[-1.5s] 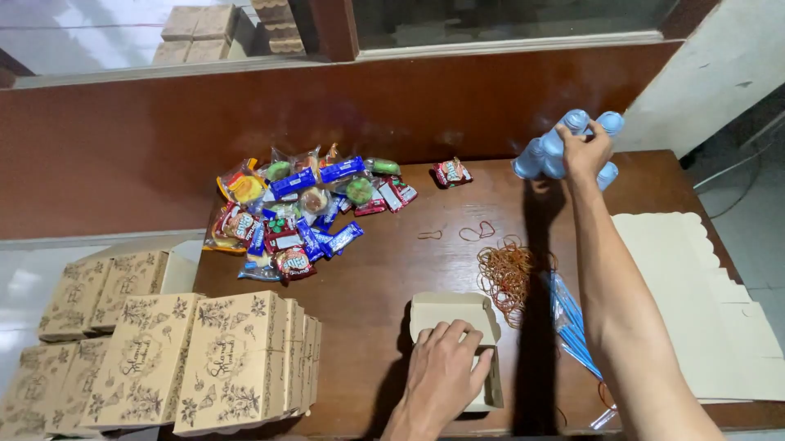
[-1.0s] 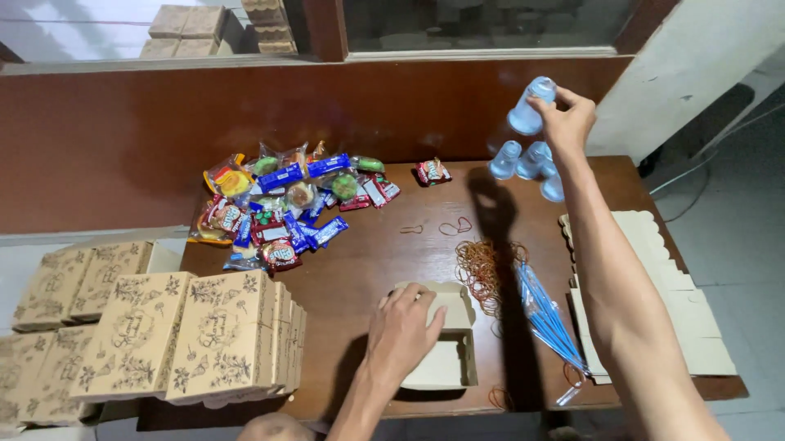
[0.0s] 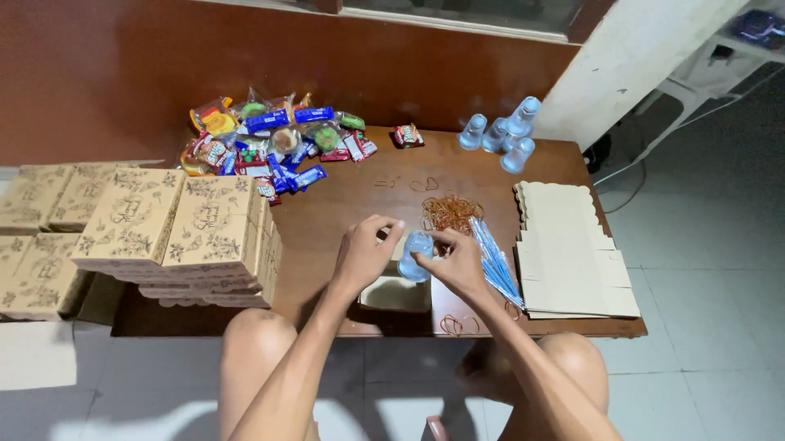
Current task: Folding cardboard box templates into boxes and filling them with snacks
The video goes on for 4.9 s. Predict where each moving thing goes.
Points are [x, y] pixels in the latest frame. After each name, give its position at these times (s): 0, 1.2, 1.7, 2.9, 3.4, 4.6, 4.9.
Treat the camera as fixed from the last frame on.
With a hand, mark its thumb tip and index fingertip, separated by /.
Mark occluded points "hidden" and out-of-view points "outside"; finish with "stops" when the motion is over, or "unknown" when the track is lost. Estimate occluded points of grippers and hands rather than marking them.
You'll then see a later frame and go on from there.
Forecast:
brown cardboard snack box: [396, 282] [396, 282] [396, 282] [403, 261] stops
sealed plastic water cup: [416, 256] [412, 289] [413, 274] [412, 272] [415, 275] stops
left hand: [400, 224]/[404, 227] [414, 274]/[415, 271] [412, 281]/[412, 262] [420, 289]/[413, 260] [424, 276]/[417, 262] [413, 284]/[401, 290] [414, 285]/[403, 289]
right hand: [415, 256]/[420, 235] [418, 299]/[422, 274] [418, 270]/[422, 261] [428, 286]/[427, 283] [427, 272]/[434, 265] [426, 267]/[433, 262] [421, 269]/[430, 262]

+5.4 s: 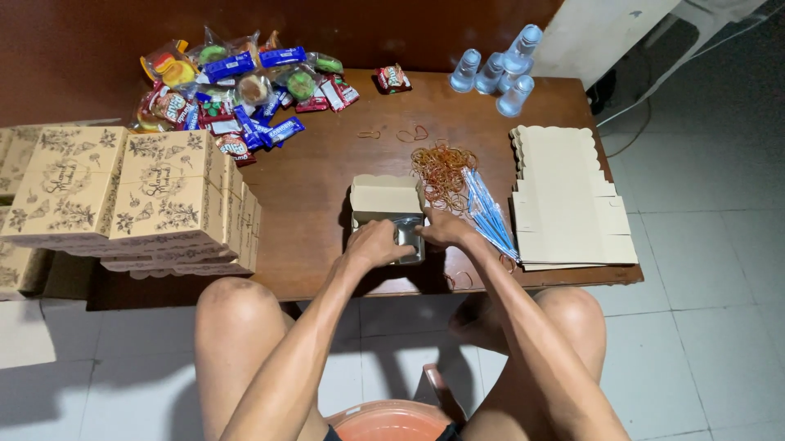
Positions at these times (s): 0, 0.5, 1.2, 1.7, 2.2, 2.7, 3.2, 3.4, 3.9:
left hand: [413, 253]/[393, 251] [407, 269]/[391, 241] [411, 268]/[393, 238] [411, 267]/[388, 223] [410, 266]/[390, 228] [417, 267]/[388, 221] [379, 153]/[376, 142] [343, 131]/[338, 121] [296, 95]/[282, 94]
right hand: [413, 230]/[424, 222] [422, 240]/[416, 220] [418, 234]/[415, 218] [418, 231]/[417, 218] [413, 229]/[416, 221] [418, 222]/[430, 218] [408, 173]/[408, 161] [406, 166]/[406, 154] [402, 159]/[400, 150]

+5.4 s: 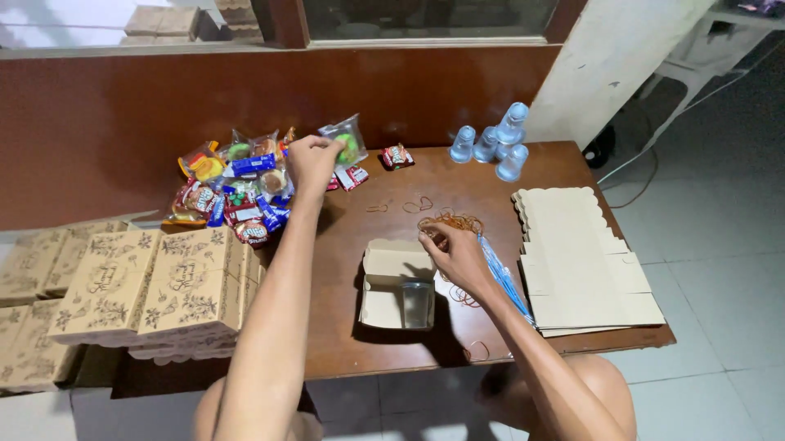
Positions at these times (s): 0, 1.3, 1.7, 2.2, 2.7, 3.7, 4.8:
green cake in clear wrapper: [343, 145] [398, 292] [395, 296] [394, 293] [392, 292] stops
left hand: [345, 142]/[333, 140] [393, 302]/[387, 286] [389, 299]/[380, 295] [384, 296]/[385, 290] [381, 295]/[380, 283] [373, 286]/[374, 279] [383, 300]/[376, 294]
right hand: [421, 239]/[420, 229] [410, 297]/[407, 287] [407, 299]/[406, 287] [412, 304]/[406, 284] [406, 297]/[400, 284] [405, 289]/[402, 282] [397, 313]/[400, 304]

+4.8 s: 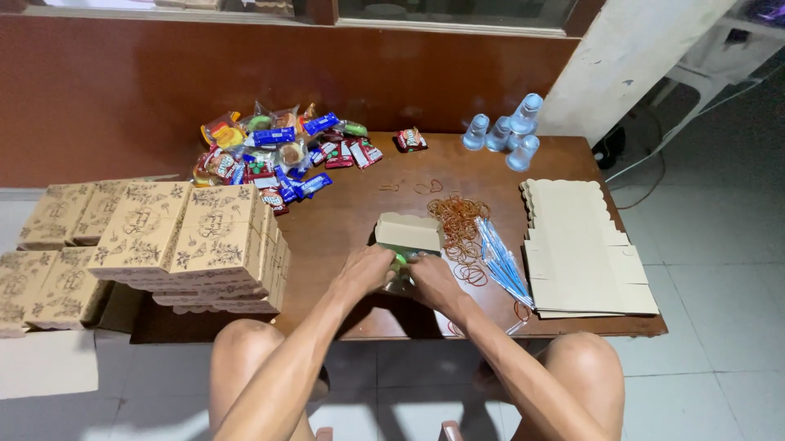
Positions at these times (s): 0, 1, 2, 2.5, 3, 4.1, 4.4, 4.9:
blue wafer packet: [314, 185] [314, 185] [314, 185] [314, 185] [319, 190] [398, 275] [404, 267] [400, 278]
left hand: [391, 273]/[384, 267] [388, 260]/[393, 249] [358, 206]/[351, 198] [309, 199]/[309, 179] [312, 209]/[316, 196] [385, 288]/[389, 273] [391, 268]/[399, 263] [390, 274]/[396, 264]
right hand: [403, 287]/[406, 279] [409, 271]/[410, 252] [411, 255]/[423, 230] [425, 234]/[431, 222] [423, 233]/[424, 223] [420, 277]/[412, 244] [423, 272]/[418, 264] [412, 281]/[409, 269]

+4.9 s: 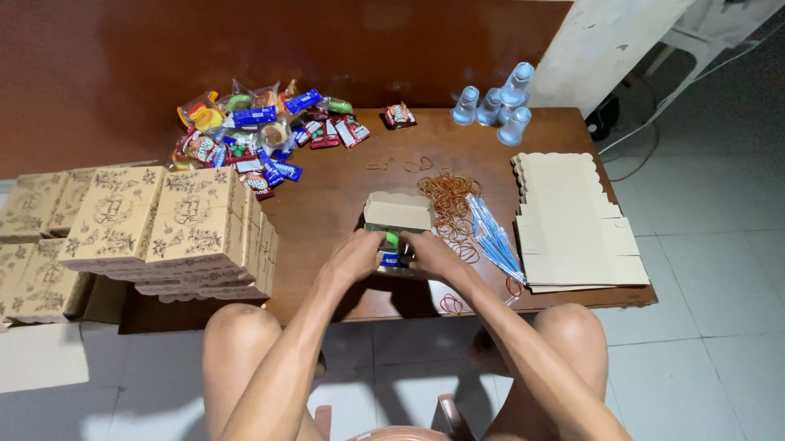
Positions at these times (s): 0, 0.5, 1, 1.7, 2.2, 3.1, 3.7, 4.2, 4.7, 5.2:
single blue straw: hidden hidden hidden hidden hidden hidden [504, 201] [448, 227] [406, 234] [399, 257]
left hand: [381, 256]/[386, 245] [387, 242]/[384, 239] [392, 243]/[394, 239] [394, 240]/[388, 224] [374, 242]/[370, 224] [379, 240]/[374, 222] [384, 240]/[381, 222] [434, 238]/[436, 223] [387, 235]/[384, 236] [383, 256]/[380, 251]
right hand: [404, 261]/[400, 250] [396, 268]/[400, 265] [405, 263]/[409, 260] [478, 224]/[477, 224] [465, 231]/[480, 236] [491, 220]/[504, 223] [520, 208]/[524, 210] [476, 225]/[479, 235] [477, 213]/[481, 218] [437, 233]/[445, 236]

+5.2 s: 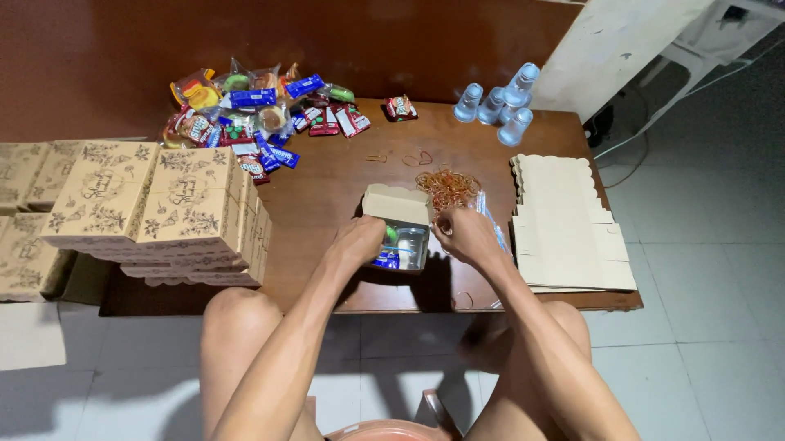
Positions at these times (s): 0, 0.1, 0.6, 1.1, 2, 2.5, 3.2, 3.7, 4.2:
left hand: [379, 247]/[375, 242] [381, 250]/[377, 245] [378, 207]/[368, 189] [381, 199]/[361, 204] [356, 180]/[380, 203] [380, 224]/[364, 208] [378, 238]/[356, 249] [377, 237]/[367, 250] [373, 238]/[361, 245]
right hand: [434, 228]/[442, 231] [432, 231]/[443, 235] [412, 213]/[423, 221] [412, 198]/[424, 205] [452, 182]/[448, 199] [418, 222]/[422, 217] [413, 242]/[429, 246] [418, 241]/[427, 255] [418, 246]/[425, 255]

